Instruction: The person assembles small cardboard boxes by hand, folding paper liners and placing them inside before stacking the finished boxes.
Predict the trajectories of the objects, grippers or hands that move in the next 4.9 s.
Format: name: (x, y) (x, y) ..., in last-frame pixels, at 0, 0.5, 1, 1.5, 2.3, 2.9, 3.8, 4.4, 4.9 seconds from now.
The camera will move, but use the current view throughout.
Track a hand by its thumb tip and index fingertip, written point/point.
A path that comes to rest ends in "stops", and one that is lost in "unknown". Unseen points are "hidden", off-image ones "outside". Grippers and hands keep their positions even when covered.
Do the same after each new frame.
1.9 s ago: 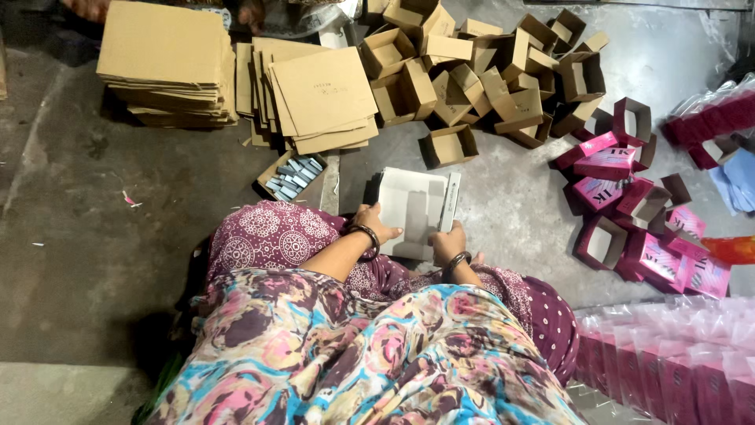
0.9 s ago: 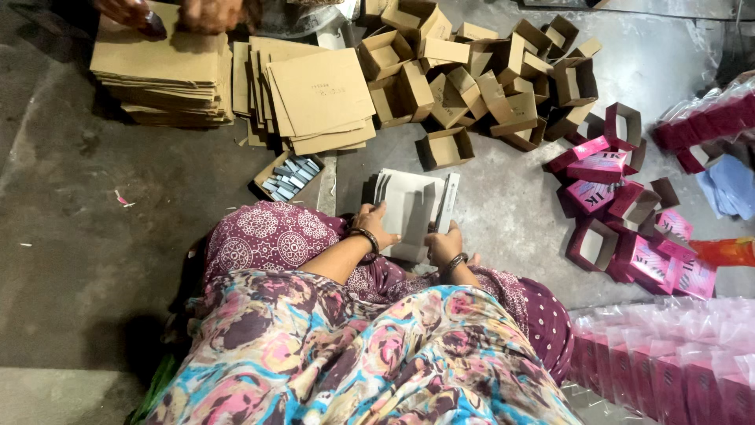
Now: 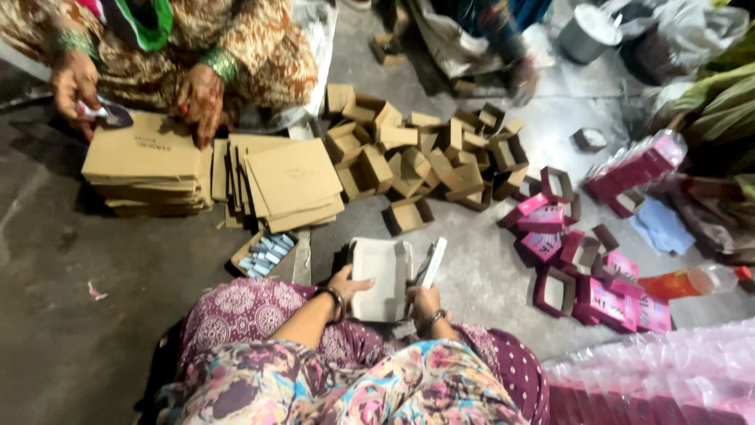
metal stapler: (431, 266) (428, 267) (422, 276) (436, 259) (412, 272) (439, 280) (409, 276) (404, 314) (390, 339)
pink cardboard box with white inside: (381, 280) (380, 272) (379, 265) (385, 290) (375, 303) (366, 321) (363, 322) (353, 257) (368, 280)
left hand: (375, 281)/(365, 267) (357, 287)/(359, 270) (359, 279)/(369, 273) (362, 298)/(369, 260) (350, 262)/(346, 297) (357, 273)/(368, 278) (316, 290)/(351, 266) (354, 311)/(361, 252) (366, 348)/(375, 282)
right hand: (409, 290)/(412, 280) (406, 290)/(407, 289) (413, 264)/(403, 276) (411, 271)/(404, 269) (392, 305)/(390, 297) (405, 309)/(401, 289) (391, 301)/(397, 294) (387, 353)/(381, 342) (386, 383)/(381, 367)

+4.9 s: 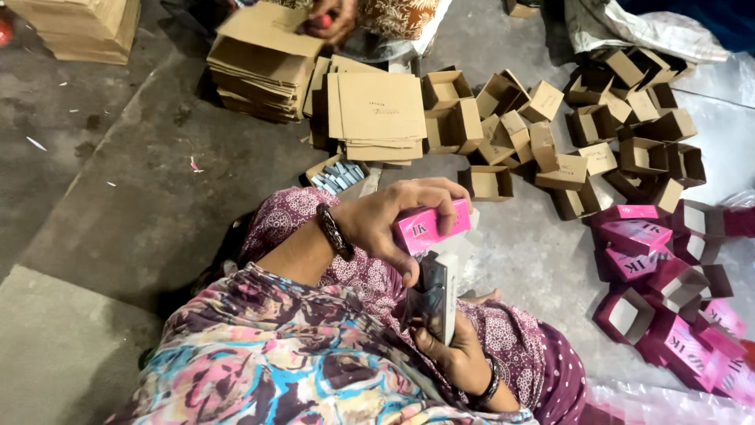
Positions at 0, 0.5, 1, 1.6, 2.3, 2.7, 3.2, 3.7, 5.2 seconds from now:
metal stapler: (434, 295) (434, 303) (423, 310) (445, 294) (449, 267) (427, 274) (484, 262) (503, 256) (500, 259)
pink cardboard box with white inside: (432, 226) (420, 232) (420, 248) (408, 243) (422, 221) (413, 228) (453, 228) (448, 264) (446, 284)
left hand: (414, 291)/(439, 230) (402, 302)/(427, 239) (394, 313)/(427, 253) (388, 305)/(412, 249) (412, 283)/(446, 187) (414, 248)/(432, 214) (436, 204)/(430, 181) (440, 263)/(442, 216) (450, 250)/(448, 257)
right hand: (420, 334)/(419, 319) (419, 344)/(413, 323) (398, 345)/(405, 339) (430, 329)/(425, 309) (428, 303)/(422, 291) (418, 308)/(425, 305) (485, 267)/(465, 261) (462, 286)/(456, 283) (462, 288)/(460, 281)

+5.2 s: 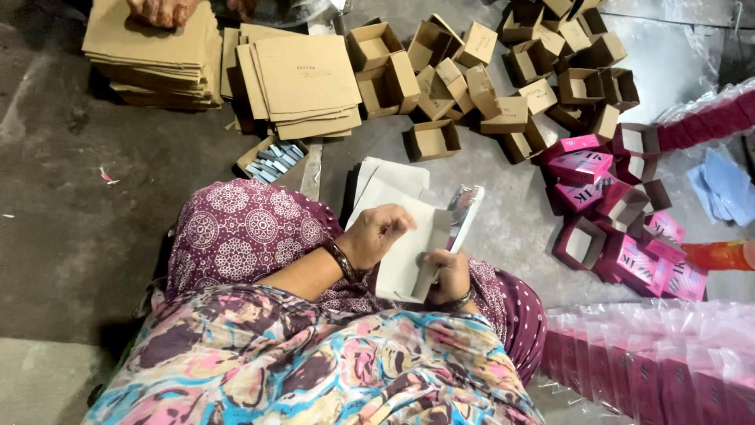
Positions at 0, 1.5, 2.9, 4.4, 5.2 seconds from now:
metal stapler: (461, 218) (466, 227) (431, 290) (427, 278) (440, 248)
pink cardboard box with white inside: (410, 254) (404, 277) (415, 223) (392, 247) (377, 208)
left hand: (407, 220)/(408, 227) (386, 226)/(404, 225) (379, 292)/(405, 236) (364, 310)/(400, 237) (371, 242)/(386, 159)
right hand: (428, 255)/(426, 248) (429, 254)/(442, 237) (428, 333)/(424, 317) (411, 312)/(412, 292) (431, 251)/(413, 257)

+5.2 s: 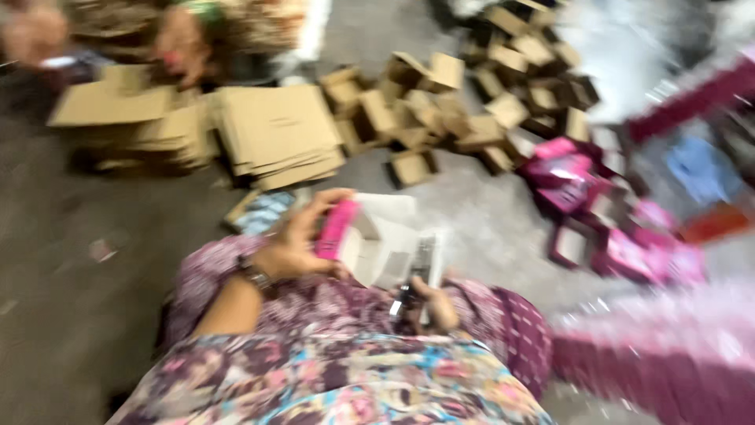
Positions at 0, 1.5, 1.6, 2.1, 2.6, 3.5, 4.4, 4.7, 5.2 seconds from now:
metal stapler: (425, 272) (406, 266) (406, 266) (423, 222) (410, 227) (418, 228) (454, 218) (447, 217) (434, 233)
pink cardboard box with white inside: (363, 240) (529, 148) stops
pink cardboard box with white inside: (389, 218) (389, 218) (389, 218) (382, 235) (371, 236) (375, 238) (374, 220) (384, 247) (383, 268)
left hand: (346, 279)/(349, 198) (346, 242)/(345, 198) (346, 252)/(345, 207) (360, 251)/(329, 214) (361, 260)/(332, 227) (367, 277)/(370, 244) (349, 212)/(348, 197) (378, 260)/(374, 227) (361, 231)/(376, 219)
right hand: (416, 275)/(401, 283) (390, 282)/(391, 284) (386, 280)/(388, 280) (398, 248)/(408, 238) (396, 258)/(407, 247) (409, 252)/(405, 243) (444, 226)/(431, 230) (419, 242)/(426, 234) (429, 267)/(421, 268)

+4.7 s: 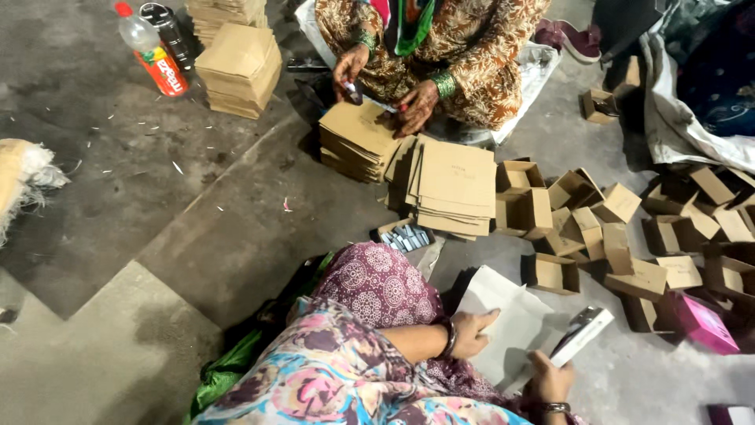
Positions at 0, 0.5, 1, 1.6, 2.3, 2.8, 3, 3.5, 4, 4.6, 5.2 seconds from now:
metal stapler: (576, 339) (553, 347) (541, 340) (597, 362) (548, 355) (556, 360) (545, 359) (564, 359) (598, 420) (516, 413) (490, 406)
pink cardboard box with white inside: (507, 328) (502, 347) (502, 353) (505, 370) (485, 373) (481, 380) (475, 379) (493, 341) (505, 266) (520, 315) (513, 320)
left hand: (488, 339)/(497, 307) (497, 302)/(512, 300) (503, 298)/(489, 322) (498, 311)/(514, 332) (494, 316)/(496, 310) (473, 313)/(505, 339) (470, 316)/(506, 347) (461, 295)/(503, 302) (498, 317)/(514, 265) (501, 380)/(522, 327) (473, 384)/(512, 335)
right hand: (534, 346)/(544, 343) (533, 377)/(523, 374) (506, 384)/(504, 368) (531, 380)/(556, 336) (508, 375)/(532, 348) (519, 365)/(536, 355) (512, 371)/(529, 357) (536, 366)/(532, 362) outside/(540, 406) outside outside

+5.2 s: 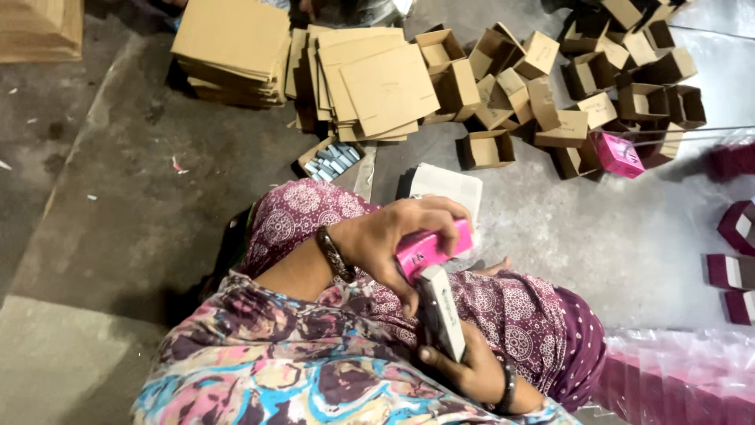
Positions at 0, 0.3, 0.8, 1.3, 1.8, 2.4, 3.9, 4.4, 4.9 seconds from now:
metal stapler: (439, 313) (457, 305) (466, 300) (442, 276) (478, 277) (485, 254) (467, 272) (510, 270) (448, 314)
pink cardboard box with white inside: (433, 249) (426, 233) (427, 250) (407, 224) (465, 257) (439, 254) (420, 308) (430, 246) (441, 239)
left hand: (408, 321)/(441, 253) (390, 303)/(431, 233) (406, 321)/(434, 251) (398, 291)/(431, 198) (485, 306)/(479, 250) (434, 239)/(441, 210) (405, 249)/(428, 261) (424, 265)/(446, 216) (425, 288)/(446, 242)
right hand: (422, 351)/(423, 338) (445, 349)/(440, 329) (455, 338)/(454, 299) (432, 316)/(430, 295) (488, 275)/(466, 265) (441, 297)/(437, 291) (456, 293)/(480, 264) (474, 314)/(470, 289) (441, 351)/(443, 314)

